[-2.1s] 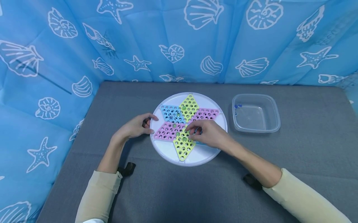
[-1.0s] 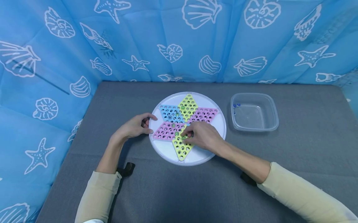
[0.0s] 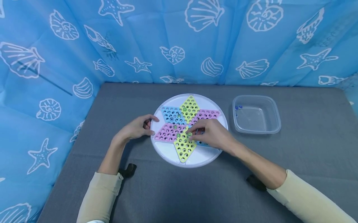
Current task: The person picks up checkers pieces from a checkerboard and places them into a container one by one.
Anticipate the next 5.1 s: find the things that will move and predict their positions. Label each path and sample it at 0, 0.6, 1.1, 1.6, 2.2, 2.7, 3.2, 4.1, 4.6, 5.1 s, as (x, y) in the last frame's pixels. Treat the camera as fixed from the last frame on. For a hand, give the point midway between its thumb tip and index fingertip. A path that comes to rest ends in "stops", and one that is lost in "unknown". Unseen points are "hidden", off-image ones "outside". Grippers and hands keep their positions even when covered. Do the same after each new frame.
green glass marble: (190, 134) (198, 129) (216, 121) (229, 117) (239, 114) (240, 115) (239, 115) hidden hidden hidden
right hand: (192, 137) (200, 130) (218, 122) (230, 118) (242, 115) (244, 114) (242, 115) (241, 117) (241, 117) (241, 112)

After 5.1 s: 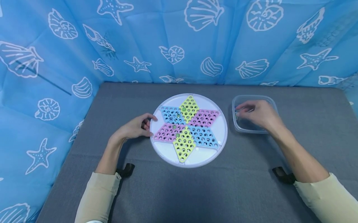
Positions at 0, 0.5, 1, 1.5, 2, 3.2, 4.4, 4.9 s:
green glass marble: (178, 136) (178, 136) (178, 136) (178, 136) (178, 136) (178, 134) (209, 120) (230, 111)
right hand: (241, 112) (234, 111) (212, 120) (195, 126) (185, 130) (179, 135) (212, 121) (232, 112)

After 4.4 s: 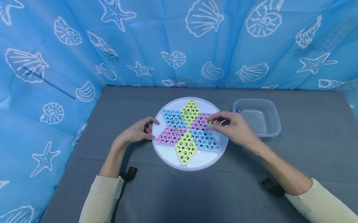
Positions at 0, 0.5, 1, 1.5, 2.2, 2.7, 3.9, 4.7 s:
green glass marble: (210, 123) (230, 114) (241, 112) (243, 112) (240, 115) (240, 116) hidden (264, 133)
right hand: (213, 124) (233, 115) (244, 112) (247, 111) (245, 114) (244, 115) (223, 113) (197, 119)

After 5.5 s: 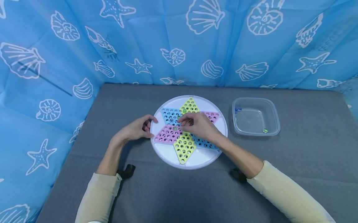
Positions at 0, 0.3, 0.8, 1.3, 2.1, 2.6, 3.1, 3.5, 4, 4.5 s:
green glass marble: (175, 129) (175, 129) (175, 128) (175, 128) (187, 122) (201, 120) (217, 116) (230, 114) (240, 113) (245, 113)
right hand: (183, 126) (180, 126) (177, 129) (177, 129) (188, 124) (203, 121) (218, 117) (231, 114) (242, 114) (247, 113)

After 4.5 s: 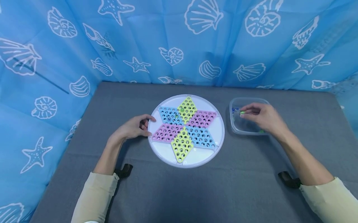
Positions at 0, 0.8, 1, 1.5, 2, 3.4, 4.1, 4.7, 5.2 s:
right hand: (244, 113) (241, 114) (241, 114) (241, 114) (243, 111) (215, 107) (197, 106) (191, 108) (188, 109)

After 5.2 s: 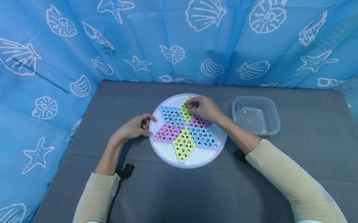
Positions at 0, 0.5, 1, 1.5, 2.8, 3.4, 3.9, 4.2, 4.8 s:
green glass marble: (184, 110) (184, 109) (185, 109) (187, 111) (219, 109) (235, 108) (244, 109) (244, 111) (240, 113)
right hand: (190, 109) (186, 110) (187, 110) (189, 111) (220, 110) (237, 108) (246, 109) (247, 111) (244, 113)

